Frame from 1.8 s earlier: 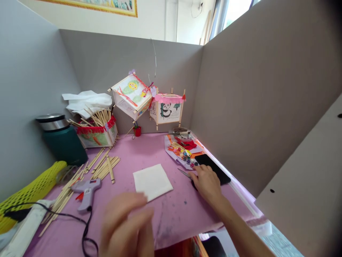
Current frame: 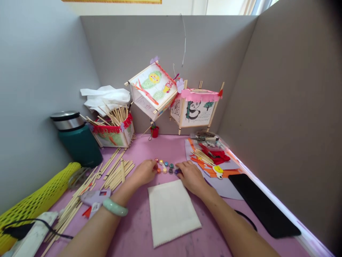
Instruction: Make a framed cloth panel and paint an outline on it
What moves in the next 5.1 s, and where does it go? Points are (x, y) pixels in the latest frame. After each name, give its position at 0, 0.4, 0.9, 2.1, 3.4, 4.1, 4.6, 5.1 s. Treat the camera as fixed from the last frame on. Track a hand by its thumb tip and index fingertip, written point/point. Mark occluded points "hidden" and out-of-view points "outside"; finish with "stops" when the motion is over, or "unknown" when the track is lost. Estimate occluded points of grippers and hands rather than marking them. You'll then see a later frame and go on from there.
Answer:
white cloth panel: (172, 211) (172, 211) (172, 211) (173, 226) stops
paint pot strip with white, blue, yellow and red: (167, 164) (168, 165) (166, 164) (172, 157) (169, 179) stops
paint pot strip with pink, orange, cream and purple: (168, 171) (168, 170) (168, 169) (170, 154) (170, 170) (170, 168) (168, 168) (174, 164)
left hand: (156, 169)/(158, 170) (161, 164)/(160, 163) (101, 163)/(105, 163) (157, 189)/(160, 190) (150, 177)/(153, 173) (150, 178)/(154, 174) stops
right hand: (178, 173)/(175, 167) (178, 174)/(174, 167) (179, 173)/(176, 168) (180, 166)/(181, 162) (185, 175)/(181, 173) (183, 172)/(182, 167) (179, 174)/(180, 172) (182, 173)/(183, 167)

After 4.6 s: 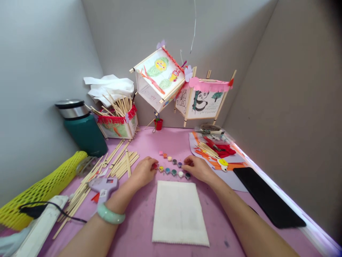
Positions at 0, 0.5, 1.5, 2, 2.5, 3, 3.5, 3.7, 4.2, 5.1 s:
paint pot strip with white, blue, yellow and red: (171, 171) (172, 172) (158, 172) (163, 164) (162, 162) (166, 162) (165, 162) (165, 161) (166, 162) (170, 159)
paint pot strip with pink, orange, cream and purple: (173, 160) (179, 156) (178, 155) (178, 155) (179, 155) (171, 149) (168, 154) (180, 159) (171, 168) (168, 170)
left hand: (154, 169)/(159, 165) (154, 168)/(159, 166) (145, 164)/(152, 158) (152, 163)/(155, 158) (151, 162)/(152, 163) (155, 154)/(152, 146) (154, 150)/(153, 149) (158, 159)/(159, 155) (154, 162)/(156, 163) (151, 162)/(154, 161)
right hand: (184, 166)/(184, 164) (186, 164)/(187, 159) (171, 171)/(172, 168) (181, 161)/(181, 157) (190, 162)/(189, 163) (183, 157)/(181, 157) (184, 154)/(181, 157) (191, 147)/(189, 153) (185, 159)/(183, 162) (187, 160)/(184, 161)

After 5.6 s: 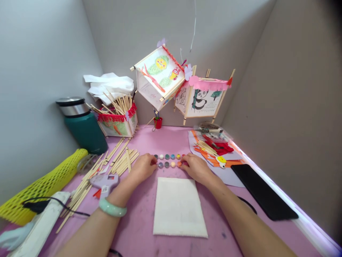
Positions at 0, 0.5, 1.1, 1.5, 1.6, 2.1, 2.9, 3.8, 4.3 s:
left hand: (156, 166)/(156, 164) (156, 161)/(156, 156) (154, 161)/(154, 159) (154, 159)/(154, 153) (153, 159)/(153, 154) (155, 160)/(153, 153) (152, 160)/(155, 154) (156, 160)/(156, 159) (154, 157)/(155, 156)
right hand: (181, 166)/(180, 163) (183, 162)/(180, 158) (183, 161)/(182, 159) (187, 160)/(182, 155) (186, 160)/(184, 156) (186, 160)/(186, 153) (188, 159)/(187, 155) (184, 162)/(183, 161) (183, 157)/(185, 159)

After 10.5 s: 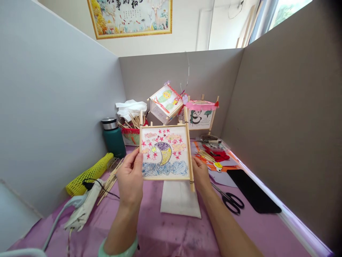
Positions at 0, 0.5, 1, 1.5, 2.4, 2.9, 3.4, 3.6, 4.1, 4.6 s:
stick-framed lantern with moon painting: (165, 150) (156, 143) (149, 149) (152, 144) (158, 140) (160, 145) stops
left hand: (142, 153)/(141, 148) (137, 148)/(136, 142) (130, 155)/(129, 148) (136, 148)/(136, 143) (145, 144)/(143, 140) (148, 150)/(147, 146) (151, 152)/(150, 148) (151, 151)/(150, 146) (150, 152)/(150, 148) (149, 153)/(149, 149)
right hand: (190, 157)/(185, 157) (185, 160)/(180, 157) (170, 169)/(167, 165) (170, 159)/(168, 157) (174, 153)/(172, 152) (176, 158)/(175, 158) (178, 158)/(176, 157) (178, 157)/(176, 157) (178, 157)/(177, 157) (176, 160)/(175, 160)

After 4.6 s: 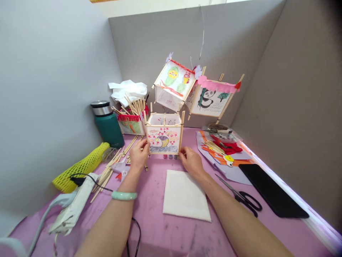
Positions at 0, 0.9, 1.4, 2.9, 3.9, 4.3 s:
left hand: (149, 144)/(150, 139) (152, 150)/(154, 146) (152, 151)/(155, 150) (136, 143)/(137, 143) (160, 162)/(158, 164) (171, 169)/(170, 172)
right hand: (180, 153)/(180, 153) (182, 152)/(181, 151) (184, 151)/(183, 148) (184, 166)/(183, 169) stops

